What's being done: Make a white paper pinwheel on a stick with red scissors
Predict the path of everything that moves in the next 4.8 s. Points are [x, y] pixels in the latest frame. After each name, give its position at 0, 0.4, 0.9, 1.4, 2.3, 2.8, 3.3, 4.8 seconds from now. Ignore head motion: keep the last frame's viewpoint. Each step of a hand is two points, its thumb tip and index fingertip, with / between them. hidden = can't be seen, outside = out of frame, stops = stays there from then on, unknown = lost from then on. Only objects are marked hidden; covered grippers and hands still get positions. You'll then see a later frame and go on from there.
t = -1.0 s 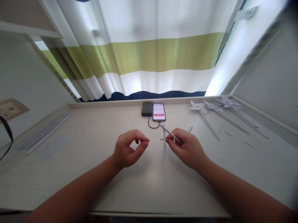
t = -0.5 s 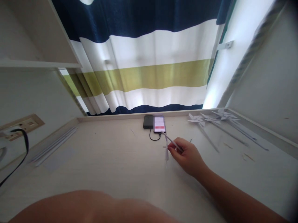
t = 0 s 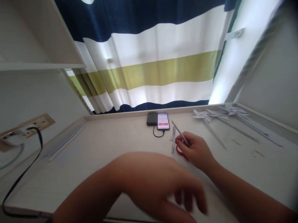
white paper pinwheel head: [174, 141] [178, 135] [182, 138] [177, 137] [168, 121] [170, 122] [171, 124] [172, 129]
white rolled paper stick: [181, 134] [188, 131] [190, 132] [188, 132] [189, 145] [190, 150] [189, 152] [188, 160]
left hand: [182, 216]/[192, 204] [173, 139]/[174, 136] [173, 139]/[173, 127] [174, 139]/[176, 139] [164, 126]/[165, 124] [168, 127]/[168, 126] [167, 127]/[169, 127] [167, 132]/[167, 131]
right hand: [177, 141]/[177, 144] [179, 138]/[180, 141] [179, 141]/[178, 139] [179, 139]/[179, 141] [190, 138]/[184, 124] [187, 143]/[181, 125] [186, 146]/[180, 127] [183, 154]/[179, 128]

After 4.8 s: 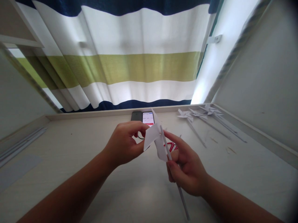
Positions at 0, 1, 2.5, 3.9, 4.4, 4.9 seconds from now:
white paper pinwheel head: [156, 134] [151, 136] [149, 126] [150, 123] [152, 123] [150, 125]
white rolled paper stick: [174, 173] [169, 162] [160, 155] [160, 154] [161, 153] [157, 150]
left hand: [151, 138]/[150, 137] [149, 136]/[146, 141] [130, 121]/[136, 115] unknown
right hand: [168, 164]/[165, 133] [167, 163]/[158, 134] [159, 155]/[155, 158] [158, 153]/[156, 155] [157, 152]/[156, 154] [156, 154]/[156, 156]

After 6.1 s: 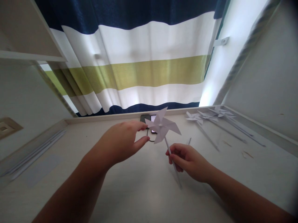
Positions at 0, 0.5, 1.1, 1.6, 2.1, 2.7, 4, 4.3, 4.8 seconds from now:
white paper pinwheel head: [162, 126] [161, 126] [160, 126] [155, 127] [157, 127] [157, 128] [154, 133] [154, 133] [152, 128]
left hand: [150, 139]/[150, 129] [154, 144]/[155, 124] [154, 137]/[153, 130] [152, 131]/[152, 130] [156, 131]/[155, 135] [153, 130]/[153, 133] [157, 140]/[157, 135] [156, 139]/[156, 135] [155, 138]/[153, 130]
right hand: [169, 156]/[168, 159] [169, 157]/[169, 159] [168, 158]/[169, 160] [168, 161]/[169, 161] [168, 162]/[171, 164] [169, 160]/[174, 162] [170, 156]/[164, 158] [171, 159]/[163, 159] [174, 167]/[170, 168]

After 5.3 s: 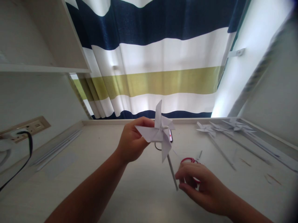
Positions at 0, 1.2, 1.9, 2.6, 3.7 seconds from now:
white paper pinwheel head: [159, 131] [173, 139] [166, 135] [159, 130] [212, 116]
white rolled paper stick: [170, 165] [175, 172] [178, 174] [177, 170] [227, 142]
left hand: [162, 138]/[158, 131] [166, 145]/[169, 142] [162, 140]/[164, 136] [161, 140]/[160, 133] [168, 144]/[162, 139]
right hand: [182, 186]/[179, 185] [181, 185]/[181, 188] [186, 188]/[188, 190] [186, 188]/[189, 189] [223, 151]/[225, 150]

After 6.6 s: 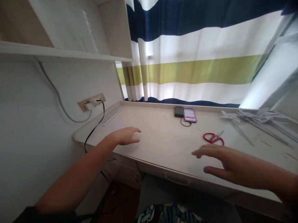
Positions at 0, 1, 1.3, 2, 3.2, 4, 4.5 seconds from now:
left hand: [139, 141]/[141, 133] [121, 128]/[120, 126] [120, 131]/[119, 128] [116, 135]/[116, 129] [114, 130]/[114, 125] [113, 127]/[112, 124] [108, 123]/[109, 122]
right hand: [200, 167]/[190, 155] [130, 132]/[130, 126] [132, 133]/[132, 129] [120, 136]/[119, 131] [123, 129]/[124, 125] [119, 123]/[120, 119] [120, 120]/[121, 119]

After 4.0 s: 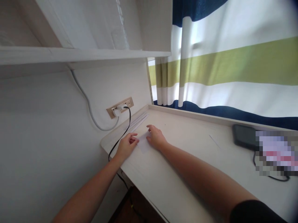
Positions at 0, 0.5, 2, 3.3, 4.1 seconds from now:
left hand: [138, 140]/[137, 135] [133, 136]/[134, 134] outside outside unknown
right hand: [146, 134]/[147, 129] [147, 133]/[148, 130] outside outside outside

